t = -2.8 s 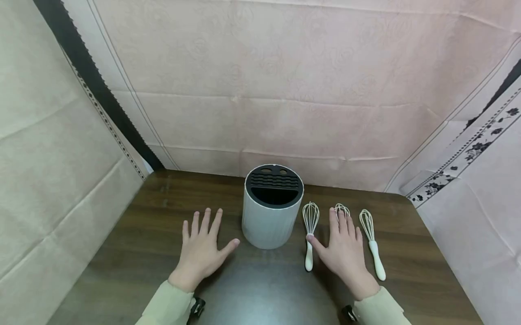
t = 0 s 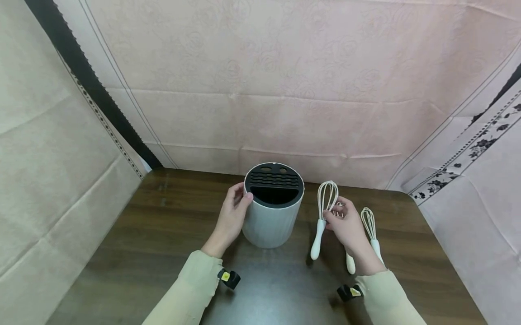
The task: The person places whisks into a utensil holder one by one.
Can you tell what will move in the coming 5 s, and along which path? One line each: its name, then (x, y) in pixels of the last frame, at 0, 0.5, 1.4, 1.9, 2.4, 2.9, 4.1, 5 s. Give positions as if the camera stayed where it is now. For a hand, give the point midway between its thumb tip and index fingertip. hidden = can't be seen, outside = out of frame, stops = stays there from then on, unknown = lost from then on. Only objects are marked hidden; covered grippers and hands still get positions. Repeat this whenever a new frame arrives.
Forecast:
white whisk: (322, 218) (335, 200) (325, 179) (303, 182) (294, 185) (288, 185) (281, 192) (281, 192)
right hand: (329, 204) (344, 189) (340, 173) (315, 176) (303, 180) (297, 180) (320, 192) (352, 210)

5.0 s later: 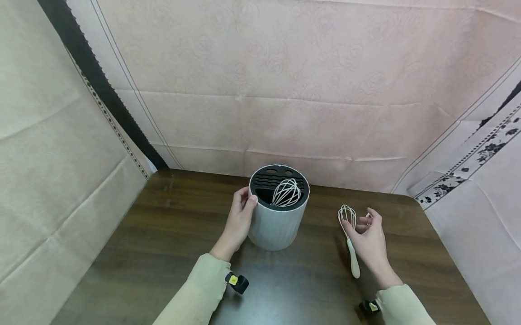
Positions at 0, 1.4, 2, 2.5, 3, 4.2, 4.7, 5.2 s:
white whisk: (350, 237) (348, 236) (346, 221) (349, 204) (368, 186) (292, 159) (283, 163) (271, 174)
right hand: (356, 213) (353, 226) (353, 209) (359, 193) (382, 180) (303, 151) (292, 156) (279, 167)

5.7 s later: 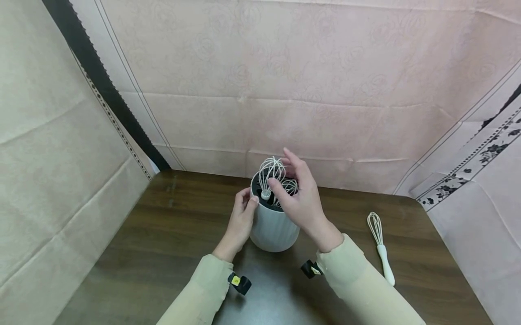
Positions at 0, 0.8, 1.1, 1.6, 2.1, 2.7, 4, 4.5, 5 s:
slim white whisk: (381, 246) (381, 246) (381, 246) (381, 246) (381, 246) (379, 245) (363, 240) (353, 213) (364, 193)
right hand: (274, 167) (282, 178) (305, 184) (336, 202) (363, 212) (376, 226) (360, 227) (356, 203) (372, 186)

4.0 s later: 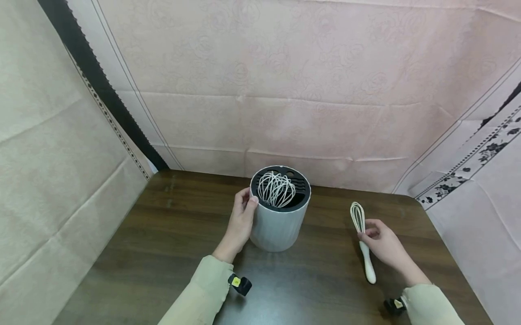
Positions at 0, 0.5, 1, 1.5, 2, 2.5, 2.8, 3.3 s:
slim white whisk: (363, 240) (354, 213) (365, 193) (363, 183) (333, 183) (310, 185) (307, 185) (304, 188)
right hand: (359, 227) (356, 203) (372, 186) (370, 177) (337, 180) (323, 180) (322, 180) (317, 180)

